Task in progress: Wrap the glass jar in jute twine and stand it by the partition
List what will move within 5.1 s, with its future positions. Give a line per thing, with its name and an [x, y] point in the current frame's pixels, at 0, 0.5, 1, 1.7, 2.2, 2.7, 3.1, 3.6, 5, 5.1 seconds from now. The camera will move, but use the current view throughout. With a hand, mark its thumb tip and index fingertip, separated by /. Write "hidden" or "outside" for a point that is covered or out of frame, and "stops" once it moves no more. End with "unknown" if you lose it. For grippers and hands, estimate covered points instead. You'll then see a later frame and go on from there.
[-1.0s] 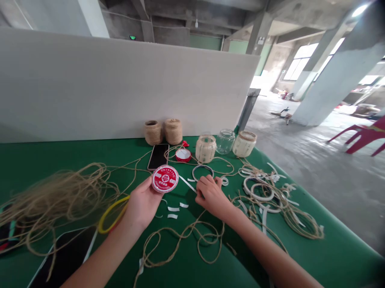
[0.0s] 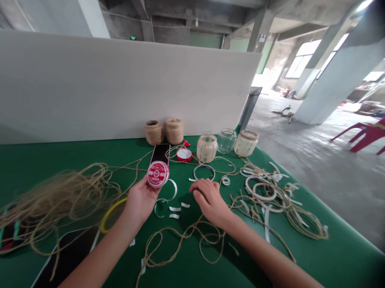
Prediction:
round lid with red label: [158, 174] [179, 186] [182, 194] [182, 210] [182, 200] [180, 193] [177, 189] [176, 190] [167, 184] [166, 184]
long white tape backing strip: [175, 189] [196, 195] [198, 196] [200, 197] [199, 197] [199, 194] [202, 193] [207, 188] [203, 191] [200, 193]
short white tape backing strip: hidden hidden hidden hidden hidden hidden [190, 189] [192, 187] [181, 196] [180, 198]
left hand: [150, 176]/[155, 168] [172, 188]/[174, 182] [169, 185]/[172, 187] [181, 194]/[180, 201] [179, 190]/[179, 198] [174, 184]/[176, 187] [168, 180]/[169, 182] [168, 181]/[168, 183] [159, 180]/[163, 176] [158, 180]/[162, 176]
right hand: [196, 193]/[191, 195] [193, 194]/[192, 196] [199, 189]/[198, 194] [196, 201]/[190, 198] [195, 197]/[191, 199] [197, 193]/[193, 197] [198, 192]/[195, 194] [202, 186]/[200, 190] [197, 190]/[195, 194] [195, 192]/[194, 197]

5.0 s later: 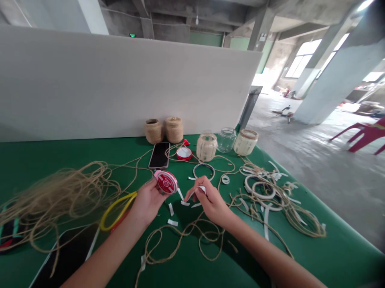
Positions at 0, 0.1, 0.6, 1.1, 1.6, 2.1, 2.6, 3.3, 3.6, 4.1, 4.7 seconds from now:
round lid with red label: [167, 182] [166, 182] [160, 173] [163, 175] [180, 184] [181, 183] [183, 182] stops
long white tape backing strip: [203, 189] [200, 191] [193, 200] [207, 184] [202, 195] [210, 182] stops
short white tape backing strip: [180, 194] [179, 196] [179, 217] [191, 213] stops
left hand: [159, 179]/[163, 174] [158, 179]/[162, 174] [152, 174]/[158, 167] [153, 176]/[160, 168] [168, 183]/[176, 177] [170, 182]/[178, 177] [171, 182]/[178, 179] [182, 186]/[182, 194] [183, 188]/[186, 195] [184, 189]/[189, 194] [185, 190]/[187, 198]
right hand: [197, 188]/[195, 192] [195, 190]/[194, 195] [189, 200]/[188, 203] [203, 181]/[203, 183] [193, 192]/[193, 190] [197, 187]/[197, 187] [197, 183]/[195, 187] [202, 178]/[198, 184] [190, 189]/[186, 186] [189, 190]/[186, 185] [187, 195]/[185, 190]

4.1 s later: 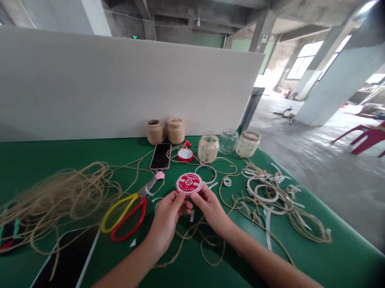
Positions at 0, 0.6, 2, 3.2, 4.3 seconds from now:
round lid with red label: [189, 183] [187, 184] [184, 187] [176, 182] [157, 181]
left hand: [186, 191]/[191, 197] [187, 193]/[189, 200] [174, 182]/[172, 190] [169, 182]/[168, 181] [184, 152]/[182, 148]
right hand: [191, 193]/[187, 187] [189, 198]/[187, 193] [193, 199]/[190, 188] [204, 184]/[200, 182] [202, 188]/[200, 189]

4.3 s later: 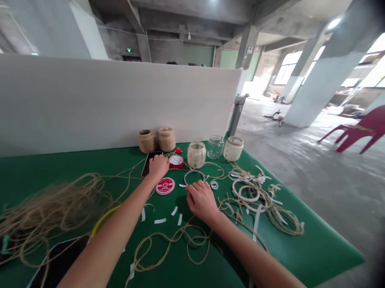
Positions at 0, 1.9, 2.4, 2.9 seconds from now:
right hand: [189, 192]/[188, 194] [311, 136]/[320, 144] [240, 140]/[242, 138] [231, 181]/[223, 175]

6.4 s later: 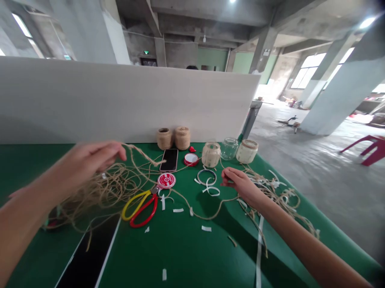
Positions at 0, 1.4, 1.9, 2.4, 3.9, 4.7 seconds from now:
length of jute twine: [191, 212] [197, 186] [207, 175] [202, 198] [170, 215] [184, 219]
left hand: [126, 152]/[128, 165] [151, 172]/[152, 183] [137, 178]/[134, 186] unknown
right hand: [220, 171]/[218, 177] [223, 191]/[224, 197] [278, 172]/[278, 178] [249, 178]/[246, 171] [174, 215]/[174, 217] [180, 204]/[180, 207]

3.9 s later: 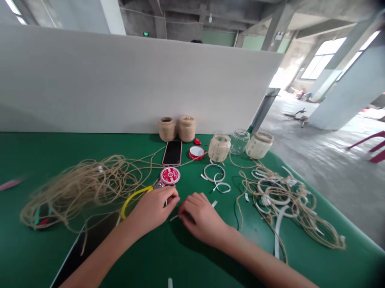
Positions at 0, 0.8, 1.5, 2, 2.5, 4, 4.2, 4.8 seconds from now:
length of jute twine: [176, 217] [193, 223] [188, 226] [189, 233] [184, 195] [180, 202] stops
left hand: [177, 198]/[176, 203] [184, 198]/[184, 204] [186, 202]/[186, 210] [188, 205]/[187, 208] [162, 178]/[162, 182] [169, 182]/[169, 184] [169, 182]/[169, 185] [168, 182]/[169, 181]
right hand: [181, 216]/[181, 218] [188, 205]/[188, 208] [190, 205]/[188, 211] [188, 207]/[189, 214] [186, 176]/[181, 177] [183, 177]/[180, 177] stops

